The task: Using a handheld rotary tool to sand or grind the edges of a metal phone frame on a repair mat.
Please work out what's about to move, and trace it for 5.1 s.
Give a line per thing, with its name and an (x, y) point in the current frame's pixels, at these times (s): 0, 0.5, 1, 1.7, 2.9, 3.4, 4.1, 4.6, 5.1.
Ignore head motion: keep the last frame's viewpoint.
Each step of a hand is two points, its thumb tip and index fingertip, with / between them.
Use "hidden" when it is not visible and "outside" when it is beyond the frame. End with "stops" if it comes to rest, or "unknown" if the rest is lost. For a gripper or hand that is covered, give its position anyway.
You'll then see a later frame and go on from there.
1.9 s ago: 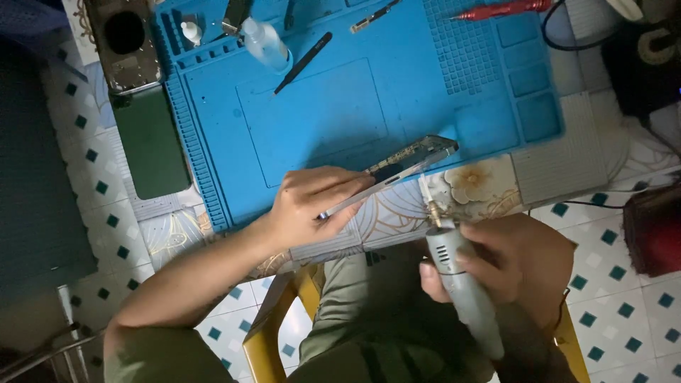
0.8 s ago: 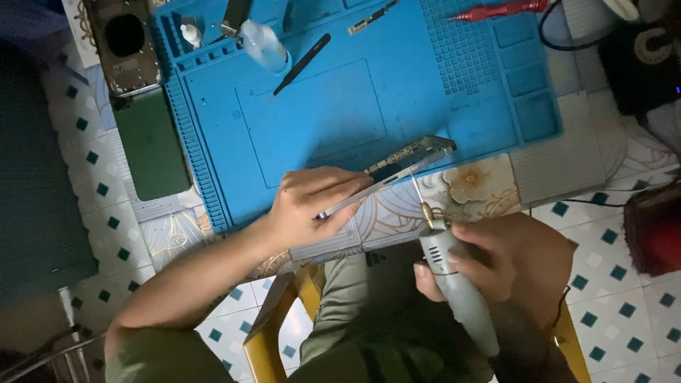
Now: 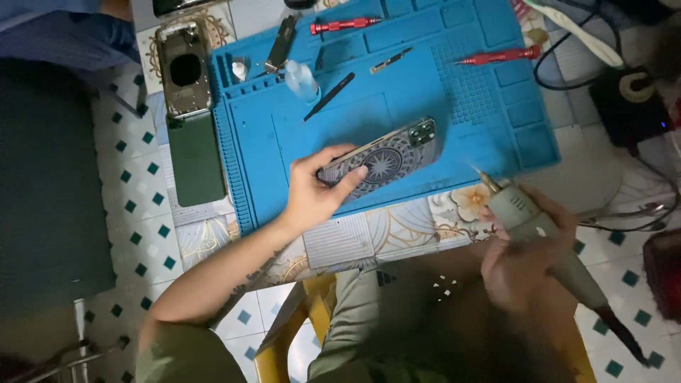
gray handheld rotary tool: (541, 240) (545, 221) (553, 200) (536, 108) (416, 240) (433, 216) (437, 219) (435, 218) (429, 213)
left hand: (363, 169)/(360, 152) (347, 159)/(343, 140) (330, 165)/(328, 146) (352, 185)/(357, 169) (412, 212)/(413, 172) (406, 198)/(411, 190) (402, 196)/(398, 201) (405, 198)/(398, 187) (405, 197)/(382, 164)
right hand: (540, 216)/(537, 201) (605, 235)/(545, 201) (613, 181)/(543, 170) (501, 107)/(526, 96) (405, 221)/(406, 181) (413, 223)/(406, 188) (411, 225)/(420, 189) (411, 226)/(416, 191) (407, 220)/(416, 185)

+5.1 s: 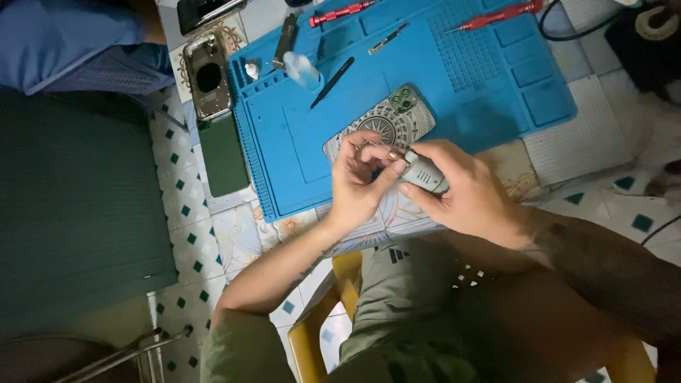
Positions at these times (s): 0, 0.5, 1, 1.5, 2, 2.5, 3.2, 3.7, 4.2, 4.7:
gray handheld rotary tool: (428, 176) (432, 170) (432, 176) (431, 180) (430, 180) (428, 179) (433, 180) (436, 175) (442, 176) (437, 180)
left hand: (406, 164)/(381, 134) (399, 160)/(358, 121) (393, 158)/(363, 125) (399, 169)/(363, 129) (400, 168)/(362, 128) (404, 167)/(362, 127) (401, 168)/(372, 130) (407, 174)/(387, 132) (413, 170)/(411, 158) (408, 167)/(406, 157)

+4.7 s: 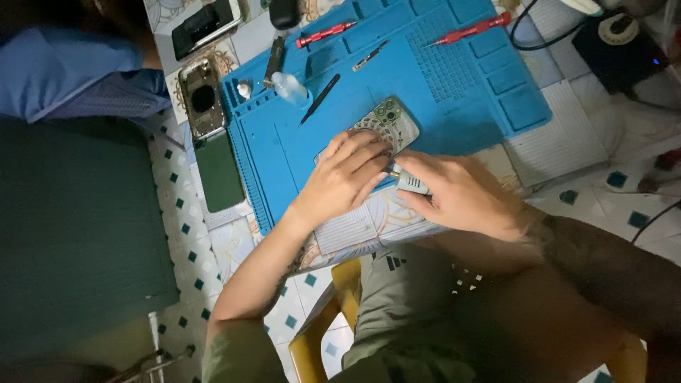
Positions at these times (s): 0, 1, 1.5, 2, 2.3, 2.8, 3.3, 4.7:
left hand: (392, 173)/(391, 164) (388, 192)/(377, 193) (394, 198)/(381, 196) (395, 191)/(382, 185) (394, 189)/(388, 180) (388, 179)/(388, 177) (383, 178)/(384, 179) (384, 191)/(383, 185)
right hand: (403, 190)/(393, 166) (401, 196)/(381, 177) (400, 206)/(382, 184) (402, 201)/(391, 171) (402, 197)/(393, 164) (397, 195)/(389, 167) (399, 189)/(392, 171) (399, 194)/(406, 200)

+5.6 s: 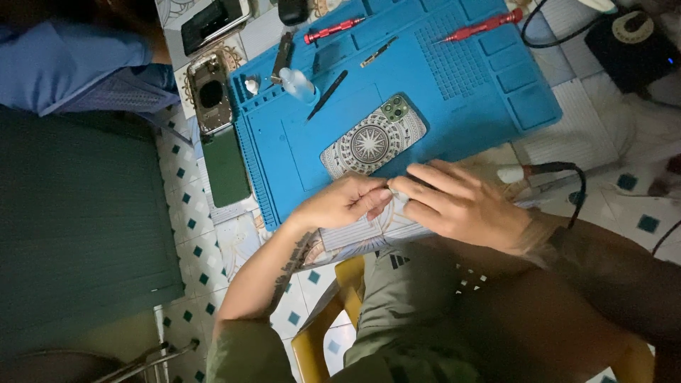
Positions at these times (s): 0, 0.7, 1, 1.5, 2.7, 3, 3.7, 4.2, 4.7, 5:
gray handheld rotary tool: (442, 185) (441, 188) (440, 179) (446, 178) (434, 190) (438, 180) (478, 111) (472, 155) (432, 243) (497, 206)
left hand: (388, 192)/(377, 215) (399, 197)/(389, 201) (387, 180)/(381, 188) (390, 179)/(389, 182) (403, 199)/(390, 194) (402, 184)/(392, 179) (330, 132)/(339, 125) (339, 158)/(357, 147) (354, 176)/(358, 156) (367, 175)/(368, 154)
right hand: (404, 205)/(415, 207) (414, 201)/(427, 205) (418, 189)/(425, 192) (420, 186)/(427, 191) (413, 206)/(422, 202) (415, 194)/(413, 178) (457, 129)/(461, 90) (459, 179)/(479, 113) (455, 243)/(423, 254) (499, 210)/(508, 233)

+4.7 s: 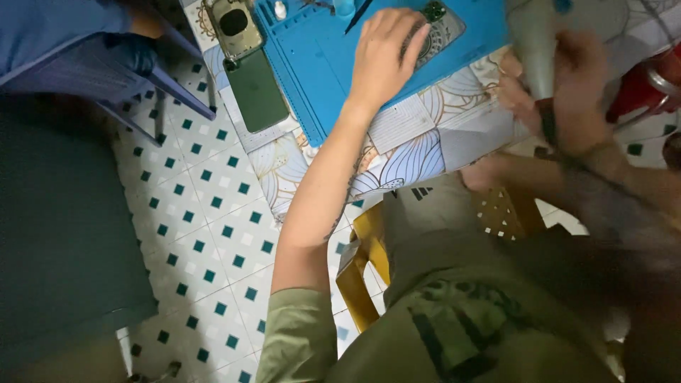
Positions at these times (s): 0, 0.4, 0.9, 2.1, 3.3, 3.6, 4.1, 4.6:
phone with patterned back: (434, 34) (434, 34) (434, 34) (434, 34) (427, 28) (424, 28) (420, 28) (437, 44)
gray handheld rotary tool: (534, 45) (578, 15) (492, 42) outside (527, 47) (524, 40) (521, 41) (528, 56)
left hand: (427, 34)/(425, 21) (439, 31)/(437, 13) (449, 26)/(461, 1) (437, 33)/outside (418, 27)/(413, 31) (419, 24)/(418, 21) (420, 32)/(428, 23) (430, 55)/(437, 22)
right hand: (562, 30)/(523, 64) (580, 18)/(588, 40) (494, 38)/(481, 25) outside (508, 81)/(520, 44) (502, 72)/(514, 41) (501, 65)/(505, 42) (501, 80)/(512, 44)

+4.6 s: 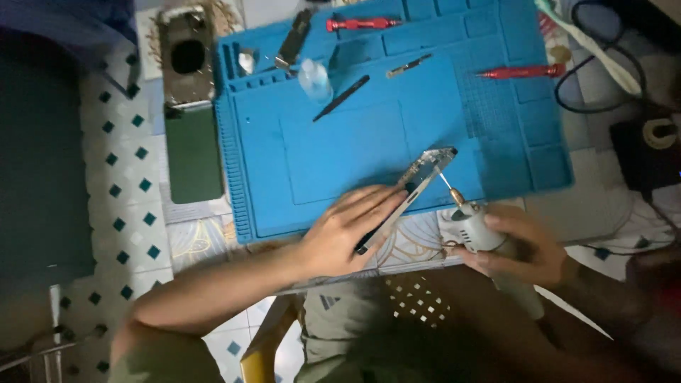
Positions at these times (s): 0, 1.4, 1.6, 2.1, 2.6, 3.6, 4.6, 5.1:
left hand: (386, 229)/(404, 198) (380, 225)/(396, 193) (380, 224)/(396, 193) (379, 225)/(395, 195) (376, 228)/(395, 195) (377, 226)/(394, 194) (376, 228)/(395, 196) (380, 243)/(388, 191)
right hand: (464, 256)/(481, 245) (457, 258)/(478, 243) (459, 252)/(481, 232) (467, 242)/(485, 222) (460, 245)/(479, 231) (461, 254)/(480, 245) (460, 252)/(482, 245) (493, 249)/(496, 207)

